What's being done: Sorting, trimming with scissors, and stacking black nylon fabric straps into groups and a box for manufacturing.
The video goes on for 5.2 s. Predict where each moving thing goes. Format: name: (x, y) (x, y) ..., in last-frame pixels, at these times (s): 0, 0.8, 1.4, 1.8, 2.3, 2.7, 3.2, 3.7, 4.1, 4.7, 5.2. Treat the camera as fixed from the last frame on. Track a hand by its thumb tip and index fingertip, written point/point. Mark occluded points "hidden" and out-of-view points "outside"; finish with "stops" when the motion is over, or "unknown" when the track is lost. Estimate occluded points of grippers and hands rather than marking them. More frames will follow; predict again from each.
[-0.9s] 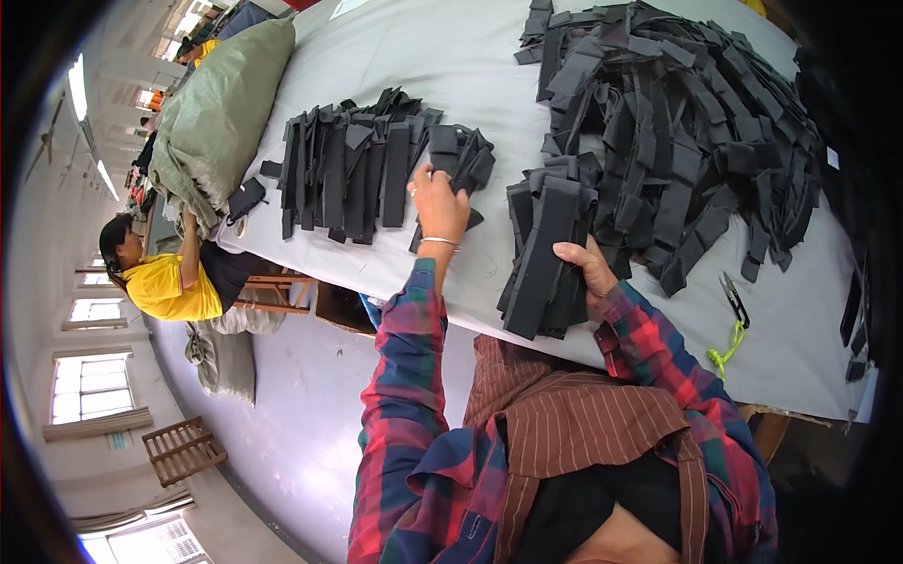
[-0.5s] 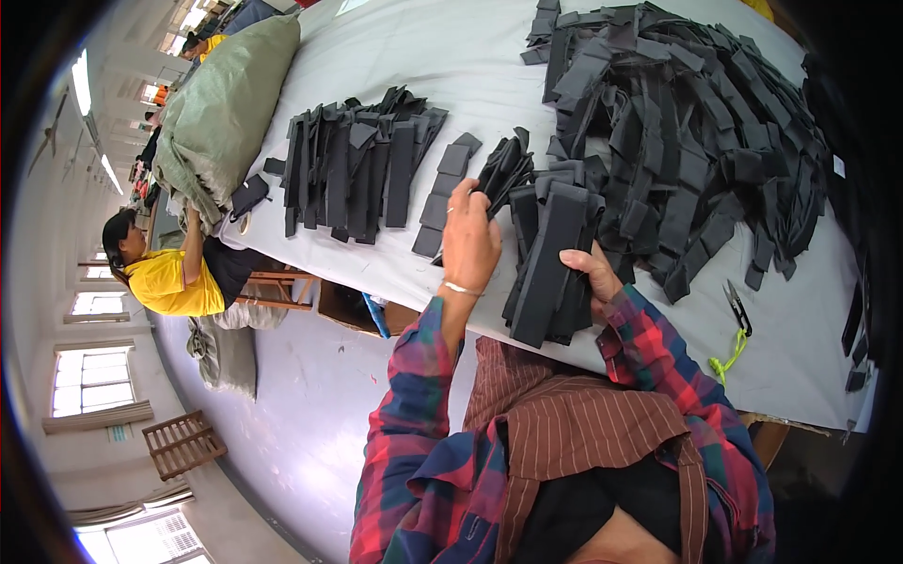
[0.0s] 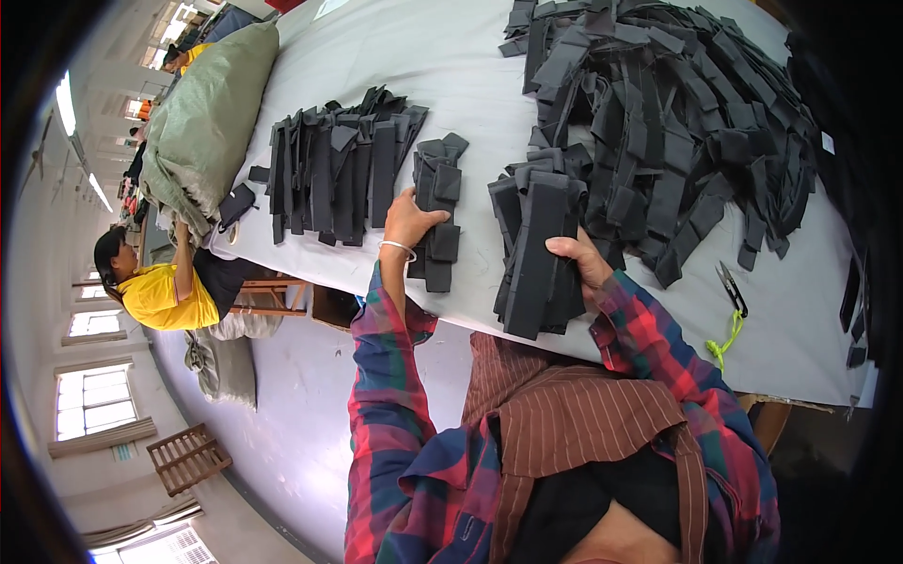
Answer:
thick stack of black straps: (542, 248) (498, 239) (615, 264) (717, 265) (811, 437) (745, 419) hidden hidden hidden hidden hidden
small bundle of black straps: (439, 209) (446, 238) (583, 198) hidden hidden hidden hidden hidden hidden hidden hidden
row of overlapping black straps: (340, 166) (340, 166) (340, 166) (340, 166) (340, 166) (340, 166) (340, 166) (340, 166) (340, 166) (361, 166) (366, 168)
left hand: (443, 216)/(416, 197) (496, 304)/(489, 278) (570, 291)/(572, 265) (644, 281)/(657, 253) (754, 393)/(788, 369) (696, 362)/(708, 335) (653, 327)/(664, 300) (430, 243)/(436, 223) (266, 185)/(266, 184) (333, 158)/(312, 155) (325, 177)/(321, 171)
right hand: (551, 242)/(539, 222) (514, 297)/(527, 221) (654, 303)/(616, 245) (740, 361)/(735, 280) (790, 462)/(812, 425) (736, 432)/(753, 425) (727, 407)/(744, 399) (815, 332)/(815, 318) (575, 283)/(553, 264) (461, 218)/(451, 162) (462, 223)/(455, 172)

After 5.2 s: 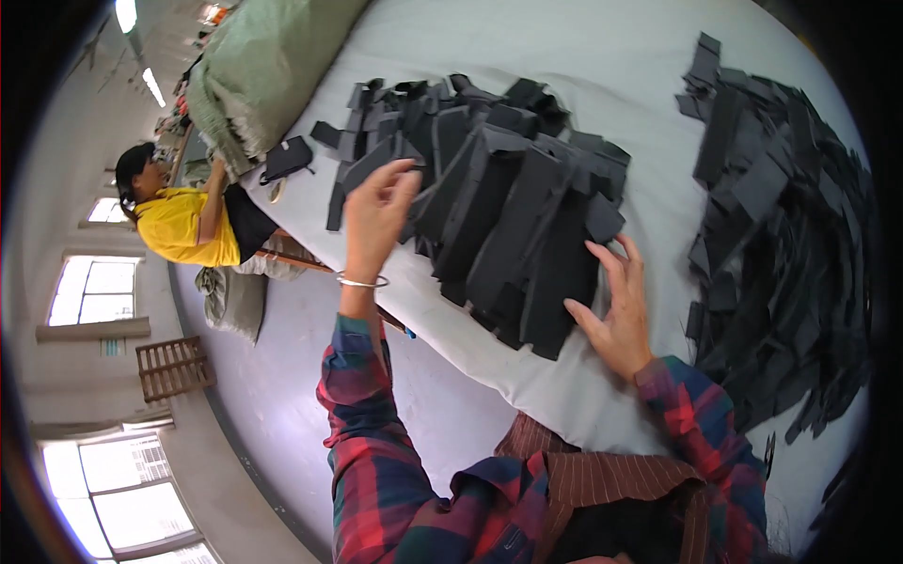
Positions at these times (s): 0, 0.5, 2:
row of overlapping black straps: (487, 204) (500, 205) (450, 227)
left hand: (418, 181)/(412, 167) (481, 234)/(467, 211) (503, 357)/(480, 318)
right hand: (572, 305)/(590, 246) (557, 304)/(572, 260) (561, 246)/(564, 214)

